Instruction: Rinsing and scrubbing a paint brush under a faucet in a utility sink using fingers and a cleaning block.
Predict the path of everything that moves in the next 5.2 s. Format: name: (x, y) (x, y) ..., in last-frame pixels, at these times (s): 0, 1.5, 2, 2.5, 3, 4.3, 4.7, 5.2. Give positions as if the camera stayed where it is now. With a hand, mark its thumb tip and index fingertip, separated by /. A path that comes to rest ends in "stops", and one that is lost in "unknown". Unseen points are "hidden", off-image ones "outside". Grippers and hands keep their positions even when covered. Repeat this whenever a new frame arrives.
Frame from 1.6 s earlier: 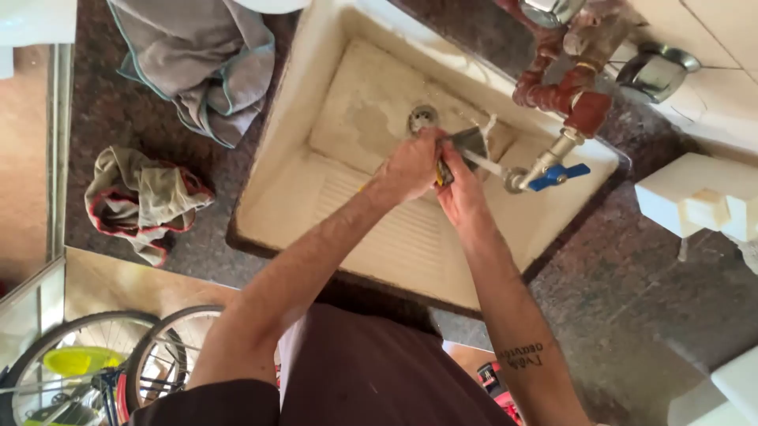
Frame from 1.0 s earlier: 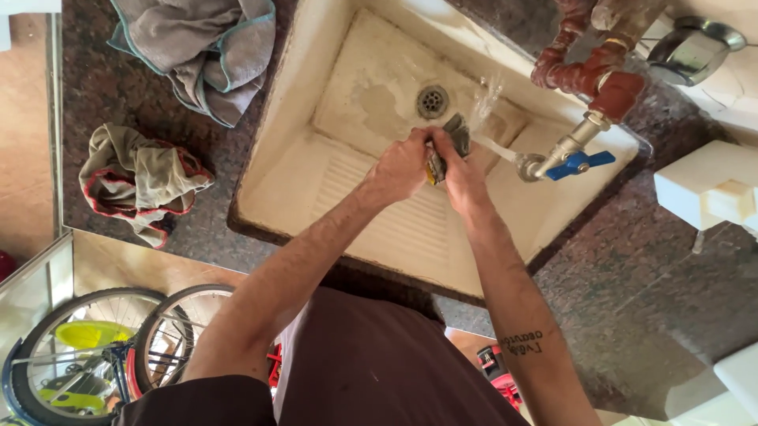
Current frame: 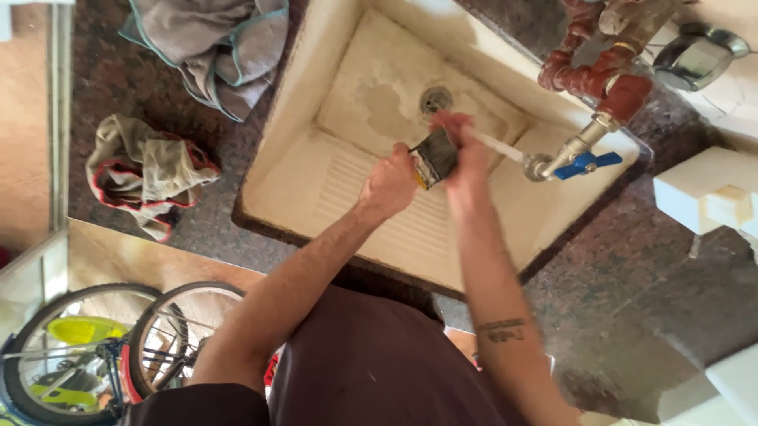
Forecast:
paint brush with yellow handle: (426, 167) (383, 153) (378, 162) (383, 152) (371, 157) (435, 170) (445, 162) (438, 156)
left hand: (413, 161)/(405, 165) (381, 161)/(368, 145) (380, 171)/(368, 157) (382, 165)/(369, 147) (371, 170)/(359, 154) (439, 180)/(442, 156) (444, 174)/(440, 156) (440, 147)/(447, 127)
right hand: (463, 121)/(454, 118) (443, 111)/(464, 122) (433, 107)/(443, 123) (438, 122)/(456, 80) (448, 172)/(453, 175) (419, 153)/(415, 159) (470, 124)/(446, 122) (464, 129)/(456, 112)

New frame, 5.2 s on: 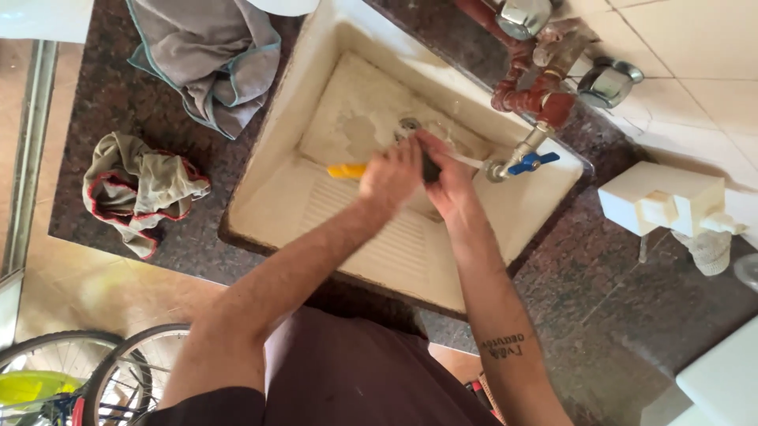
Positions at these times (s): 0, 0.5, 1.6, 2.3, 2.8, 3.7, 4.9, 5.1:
paint brush with yellow handle: (409, 168) (421, 154) (434, 149) (442, 158) (434, 160) (434, 170) (428, 157) (391, 190)
left hand: (409, 157)/(414, 140) (419, 144)/(417, 132) (427, 152)/(422, 156) (421, 168)/(418, 148) (409, 167)/(414, 145) (427, 173)/(419, 201) (430, 130)/(430, 136) (445, 161)/(440, 158)
right hand: (430, 146)/(422, 133) (439, 140)/(434, 125) (464, 147)/(472, 123) (481, 138)/(439, 131) (486, 141)/(432, 136) (476, 141)/(438, 135) (458, 135)/(427, 133) (448, 147)/(429, 148)

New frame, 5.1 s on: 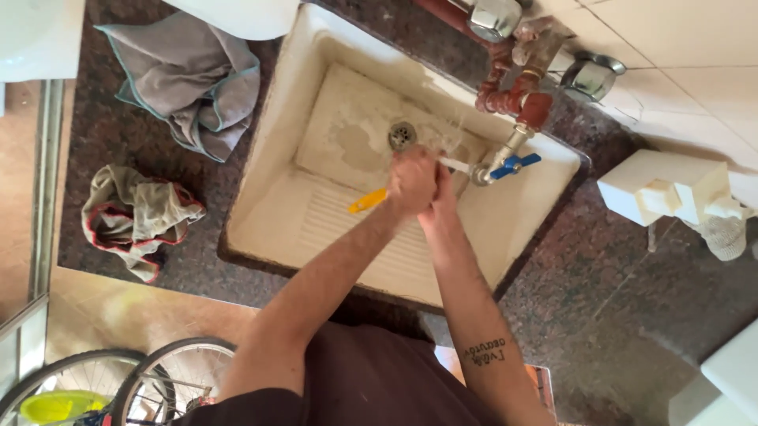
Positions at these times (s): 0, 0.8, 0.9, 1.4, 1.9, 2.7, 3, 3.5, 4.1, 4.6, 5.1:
paint brush with yellow handle: (385, 195) (420, 192) (382, 207) (420, 198) (422, 163) (410, 171) (420, 179) (400, 155) (402, 176) (391, 173) (392, 173)
left hand: (436, 163)/(432, 161) (454, 122)/(424, 125) (455, 144)/(439, 122) (442, 121)/(438, 125) (429, 180)/(423, 168) (412, 176)/(407, 178) (427, 185)/(420, 187) (401, 166)/(397, 175) (408, 190)/(406, 202) (393, 184)/(393, 179) (391, 198)/(373, 153)
right hand: (438, 150)/(420, 152) (440, 171)/(420, 176) (434, 158)/(409, 165) (451, 151)/(419, 160) (472, 136)/(449, 128) (425, 132)/(415, 129) (422, 135)/(416, 132) (434, 145)/(431, 141) (407, 141)/(399, 158) (436, 133)/(413, 137) (385, 140)/(386, 162)

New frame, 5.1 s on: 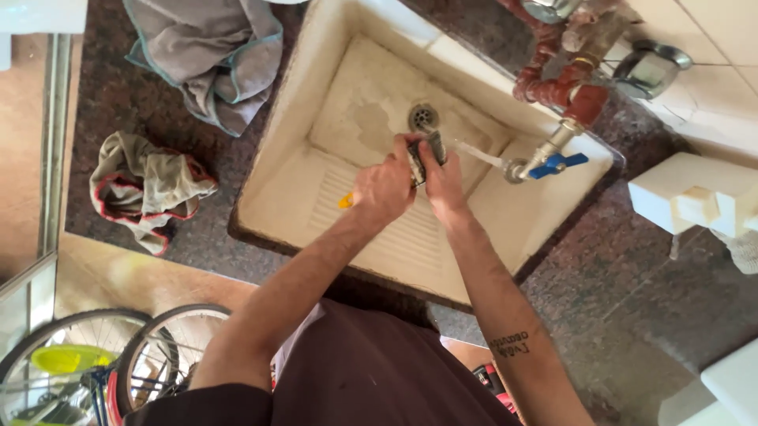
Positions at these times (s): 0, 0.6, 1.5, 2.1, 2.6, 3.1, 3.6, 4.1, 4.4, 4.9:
paint brush with yellow handle: (416, 164) (415, 169) (398, 166) (408, 180) (402, 169) (400, 179) (381, 187) (396, 182) (394, 185) (372, 176)
left hand: (412, 189)/(397, 141) (400, 182)/(400, 165) (387, 181)/(379, 158) (390, 193)/(392, 161) (387, 188)/(381, 166) (384, 194)/(380, 164) (367, 205)/(359, 185) (392, 199)/(380, 173) (391, 204)/(375, 175) (367, 195)/(348, 171)
right hand: (413, 129)/(411, 153) (417, 132)/(417, 147) (447, 149)/(419, 141) (399, 158)/(417, 166) (458, 119)/(432, 136) (406, 162)/(425, 181) (438, 142)/(451, 172) (412, 176)/(435, 200) (414, 169)/(429, 181) (436, 130)/(440, 153)

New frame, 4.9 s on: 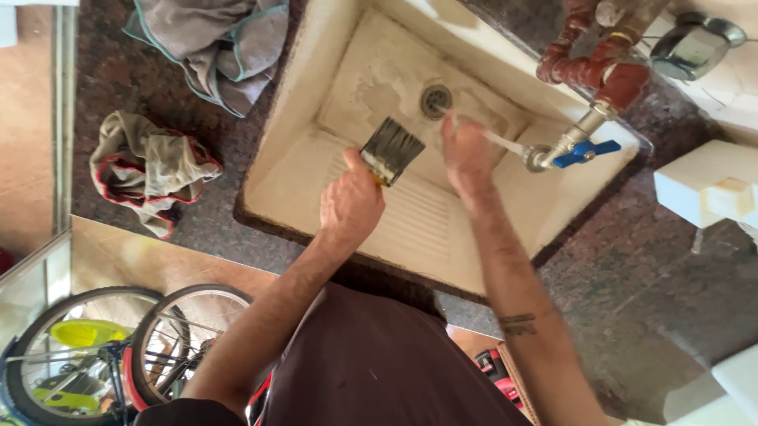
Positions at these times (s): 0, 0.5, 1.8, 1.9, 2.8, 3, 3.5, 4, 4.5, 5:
paint brush with yellow handle: (380, 164) (384, 179) (385, 183) (391, 184) (419, 129) (416, 135) (421, 160) (432, 132) (447, 135) (440, 141)
left hand: (376, 184)/(356, 159) (380, 194)/(373, 157) (381, 175)/(421, 155) (381, 170)/(433, 157) (420, 116)/(433, 98) (413, 120)/(427, 102) (412, 171)/(408, 136) (430, 123)/(430, 103) (435, 124)/(438, 109) (420, 144)/(428, 119)
right hand: (448, 115)/(453, 138) (438, 107)/(455, 130) (435, 180)/(451, 136) (426, 195)/(437, 138) (442, 206)/(455, 175) (445, 213)/(454, 179) (429, 141)/(425, 138) (447, 105)/(441, 89) (467, 109)/(461, 105) (463, 115)/(458, 97)

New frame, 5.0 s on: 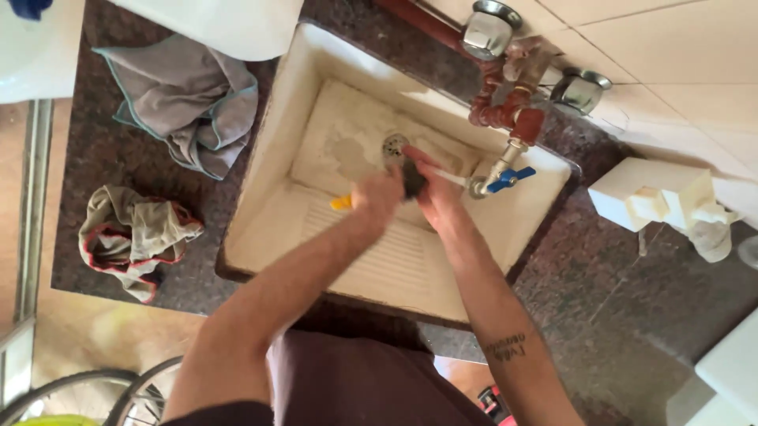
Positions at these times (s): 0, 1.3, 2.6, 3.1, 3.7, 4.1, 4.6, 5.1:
paint brush with yellow handle: (400, 185) (405, 166) (415, 186) (407, 166) (403, 166) (417, 178) (403, 189) (391, 209)
left hand: (384, 189)/(389, 167) (398, 156)/(400, 153) (399, 191)/(399, 189) (389, 175)/(391, 158) (411, 185)/(391, 146) (425, 192)/(412, 172) (414, 205)/(393, 172) (395, 220)/(381, 204)
right hand: (416, 161)/(410, 147) (424, 150)/(416, 159) (440, 138)/(403, 147) (458, 143)/(416, 140) (441, 154)/(435, 137) (412, 157)/(407, 156) (391, 164)/(401, 166) (402, 160)/(397, 165)

